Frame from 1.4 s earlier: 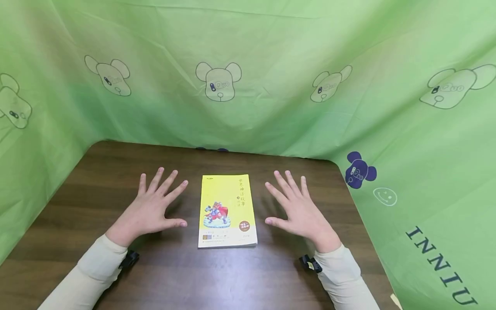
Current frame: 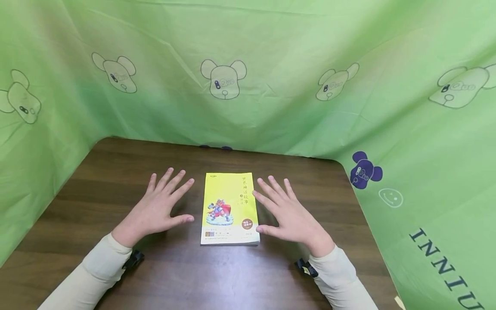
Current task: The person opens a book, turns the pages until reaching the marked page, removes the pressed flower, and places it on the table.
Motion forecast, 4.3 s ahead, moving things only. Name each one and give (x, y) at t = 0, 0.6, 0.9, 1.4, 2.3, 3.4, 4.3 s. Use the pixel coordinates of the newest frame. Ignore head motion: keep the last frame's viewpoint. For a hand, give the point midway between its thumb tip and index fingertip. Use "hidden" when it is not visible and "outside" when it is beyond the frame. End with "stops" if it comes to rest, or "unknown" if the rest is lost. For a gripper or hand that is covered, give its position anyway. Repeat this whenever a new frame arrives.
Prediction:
left hand: (206, 199) (213, 206) (218, 211) (232, 222) (248, 233) (236, 211) (253, 222)
right hand: (268, 210) (259, 221) (260, 224) (260, 230) (261, 230) (262, 222) (273, 204)

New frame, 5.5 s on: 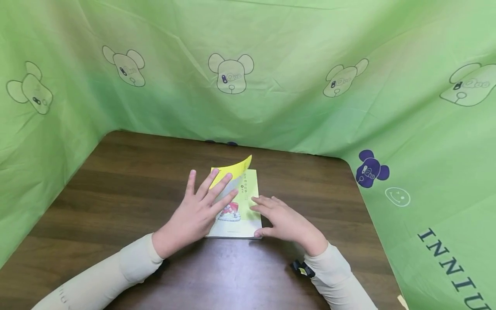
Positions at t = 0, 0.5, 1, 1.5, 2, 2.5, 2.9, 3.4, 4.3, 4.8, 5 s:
yellow paperback book: (233, 203) (218, 202) (214, 202) stops
left hand: (237, 200) (213, 212) (220, 218) (222, 216) (226, 219) (228, 216) (226, 203) (225, 202) (223, 216) (224, 218) (226, 219)
right hand: (266, 221) (262, 228) (261, 229) (263, 231) (267, 224) (265, 210) (269, 200) (263, 217) (261, 227) (269, 233) (271, 229)

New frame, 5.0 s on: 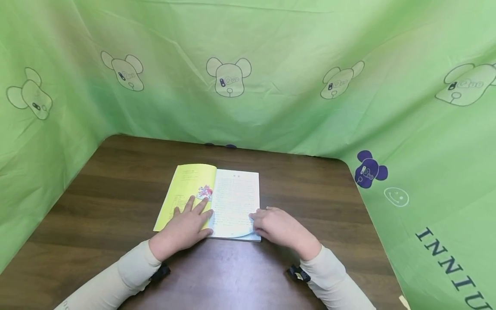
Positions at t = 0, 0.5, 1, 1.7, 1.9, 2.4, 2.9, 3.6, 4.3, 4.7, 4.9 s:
left hand: (225, 222) (228, 226) (227, 223) (223, 203) (226, 205) (227, 214) (222, 217) (219, 217) (228, 224) (228, 211) (226, 204)
right hand: (271, 231) (266, 216) (266, 208) (262, 218) (261, 225) (260, 230) (259, 229) (270, 230) (265, 215) (268, 201) (266, 203)

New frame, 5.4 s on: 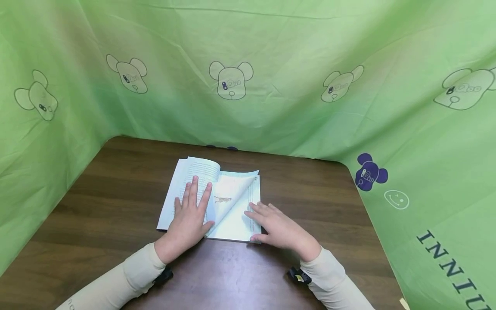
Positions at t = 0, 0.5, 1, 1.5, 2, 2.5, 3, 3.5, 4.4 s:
left hand: (225, 205) (225, 214) (225, 222) (228, 226) (231, 230) (230, 226) (230, 219) (227, 205) (230, 217)
right hand: (261, 225) (259, 230) (260, 232) (264, 234) (265, 223) (265, 214) (268, 205) (265, 214) (259, 232)

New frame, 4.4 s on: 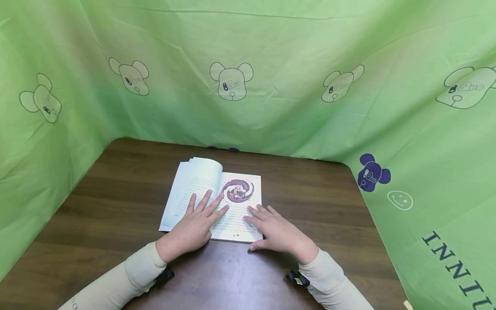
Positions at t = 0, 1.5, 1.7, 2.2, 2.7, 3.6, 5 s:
left hand: (231, 217) (228, 220) (230, 221) (232, 225) (228, 208) (226, 209) (224, 226)
right hand: (260, 233) (270, 237) (269, 231) (267, 217) (269, 204) (262, 230) (270, 232)

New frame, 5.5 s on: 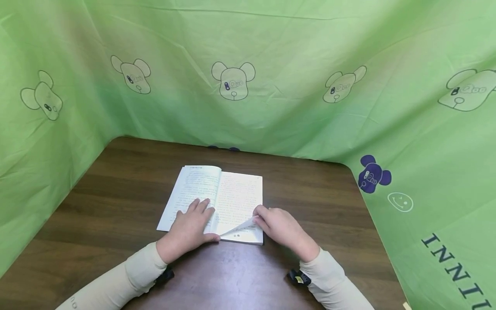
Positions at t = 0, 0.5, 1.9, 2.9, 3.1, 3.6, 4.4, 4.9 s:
left hand: (229, 225) (228, 217) (225, 221) (230, 226) (229, 224) (229, 208) (230, 220) (228, 221)
right hand: (267, 218) (269, 202) (265, 233) (267, 216) (267, 211) (267, 211) unknown

